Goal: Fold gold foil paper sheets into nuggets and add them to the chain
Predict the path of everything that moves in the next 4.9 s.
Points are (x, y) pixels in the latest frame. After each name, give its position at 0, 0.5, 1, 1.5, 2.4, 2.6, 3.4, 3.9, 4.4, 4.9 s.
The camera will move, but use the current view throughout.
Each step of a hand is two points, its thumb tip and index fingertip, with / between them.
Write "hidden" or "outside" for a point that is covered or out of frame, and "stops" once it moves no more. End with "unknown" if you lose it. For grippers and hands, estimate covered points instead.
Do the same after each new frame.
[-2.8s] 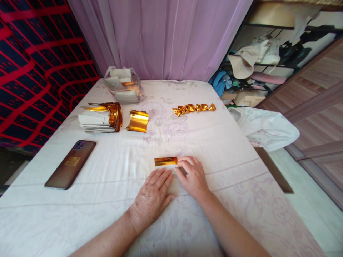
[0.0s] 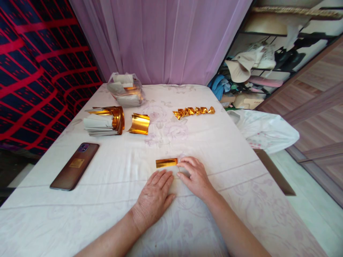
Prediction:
gold foil paper sheet: (167, 163) (167, 163) (167, 163) (167, 163) (167, 164) (167, 164) (168, 168) (168, 174) stops
left hand: (174, 194)/(175, 178) (179, 198)/(177, 176) (171, 197)/(170, 179) (161, 197)/(162, 180) (160, 193)/(162, 177) (160, 192)/(161, 172) (158, 178)/(160, 167) (153, 177)/(161, 168) (158, 175)/(156, 164) (158, 175)/(158, 166)
right hand: (180, 172)/(177, 166) (180, 173)/(177, 166) (180, 173)/(176, 166) (181, 172)/(176, 166) (176, 174)/(172, 166) (175, 173)/(172, 164) (178, 171)/(176, 169) (177, 182)/(178, 186) (176, 184)/(177, 184) (178, 180)/(177, 182)

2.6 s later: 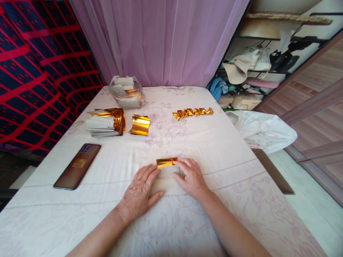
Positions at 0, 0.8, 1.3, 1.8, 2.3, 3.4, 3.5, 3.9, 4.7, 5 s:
gold foil paper sheet: (167, 163) (168, 168) (169, 173) (168, 174) (168, 173) (174, 174) (175, 173) (169, 171) (171, 179) (170, 179)
left hand: (161, 191)/(161, 171) (158, 178)/(160, 166) (153, 176)/(162, 168) (158, 174)/(157, 163) (159, 174)/(158, 166) (160, 170)/(158, 156) (161, 170)/(158, 158) (160, 167)/(154, 159) (167, 176)/(165, 170) (166, 175)/(165, 170)
right hand: (175, 172)/(172, 163) (178, 171)/(176, 169) (177, 181)/(178, 184) (176, 183)/(177, 183) (178, 179)/(177, 181) (180, 167)/(180, 154) (181, 167)/(180, 154) (182, 166)/(182, 155) (182, 174)/(174, 171) (180, 174)/(175, 172)

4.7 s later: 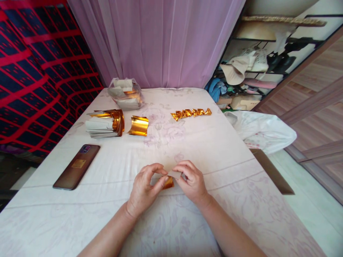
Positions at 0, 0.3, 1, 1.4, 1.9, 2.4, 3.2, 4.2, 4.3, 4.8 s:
gold foil paper sheet: (168, 178) (167, 179) (169, 170) (172, 170) (170, 174) (165, 168) (163, 179) (163, 174) stops
left hand: (164, 175)/(163, 170) (163, 175)/(163, 170) (160, 174)/(162, 170) (165, 176)/(165, 171) (165, 172)/(163, 171) (160, 166)/(164, 167) (153, 194)/(161, 187) (159, 190)/(164, 181) (164, 196)/(167, 183) (165, 198)/(166, 183)
right hand: (179, 173)/(171, 171) (178, 174)/(172, 172) (177, 170)/(175, 170) (176, 170)/(176, 168) (176, 170)/(176, 170) (175, 170)/(174, 170) (176, 185)/(167, 182) (170, 173)/(172, 177) (170, 172)/(172, 176) (172, 170)/(172, 171)

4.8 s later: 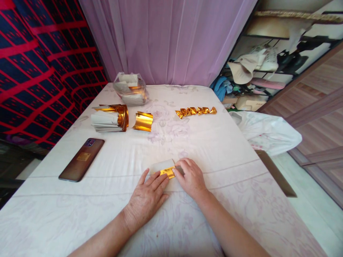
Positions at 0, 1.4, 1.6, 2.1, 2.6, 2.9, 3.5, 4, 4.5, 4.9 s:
left hand: (168, 193)/(170, 180) (170, 192)/(170, 177) (171, 193)/(171, 177) (171, 192)/(170, 176) (171, 193)/(170, 176) (171, 193)/(170, 177) (171, 192)/(171, 178) (162, 196)/(161, 180) (159, 190)/(158, 180) (166, 193)/(164, 174)
right hand: (176, 167)/(175, 167) (178, 170)/(177, 171) (178, 171)/(178, 173) (176, 183)/(168, 179) (175, 184)/(168, 177) (180, 184)/(173, 178) (172, 169)/(173, 170) (173, 170)/(173, 170) (173, 170)/(173, 170) (173, 174)/(169, 167)

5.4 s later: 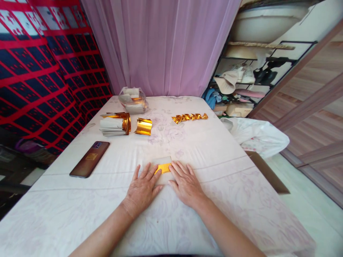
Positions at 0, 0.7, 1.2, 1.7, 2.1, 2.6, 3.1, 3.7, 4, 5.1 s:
left hand: (162, 185)/(161, 171) (157, 174)/(160, 171) (158, 172)/(158, 169) (156, 168)/(156, 170) stops
right hand: (170, 180)/(168, 167) (169, 172)/(167, 169) (165, 168)/(163, 171) (165, 168)/(165, 173) (166, 168)/(164, 170) (165, 167)/(165, 172) (165, 168)/(163, 171) (164, 168)/(164, 172) (165, 169)/(164, 173) (169, 179)/(163, 174)

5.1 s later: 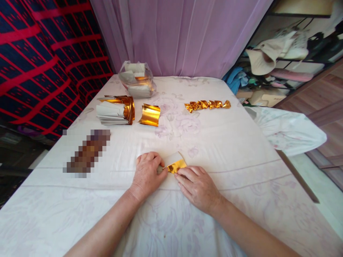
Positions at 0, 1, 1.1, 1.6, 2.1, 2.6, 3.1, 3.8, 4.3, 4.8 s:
gold foil paper sheet: (175, 164) (175, 165) (177, 164) (176, 165) (174, 166) (174, 166) (169, 165) stops
left hand: (165, 168)/(163, 167) (158, 165)/(164, 164) (169, 171)/(172, 168) (174, 174)/(174, 170) (174, 174)/(171, 171) (176, 175)/(172, 170) (164, 171)/(169, 169) (163, 175)/(168, 172) (164, 176)/(168, 172) (163, 177)/(171, 170)
right hand: (180, 182)/(173, 176) (180, 182)/(173, 176) (179, 182)/(173, 176) (190, 172)/(180, 168) (186, 173)/(177, 171) (184, 172)/(178, 169) (176, 176)/(171, 172) (174, 165)/(177, 169) stops

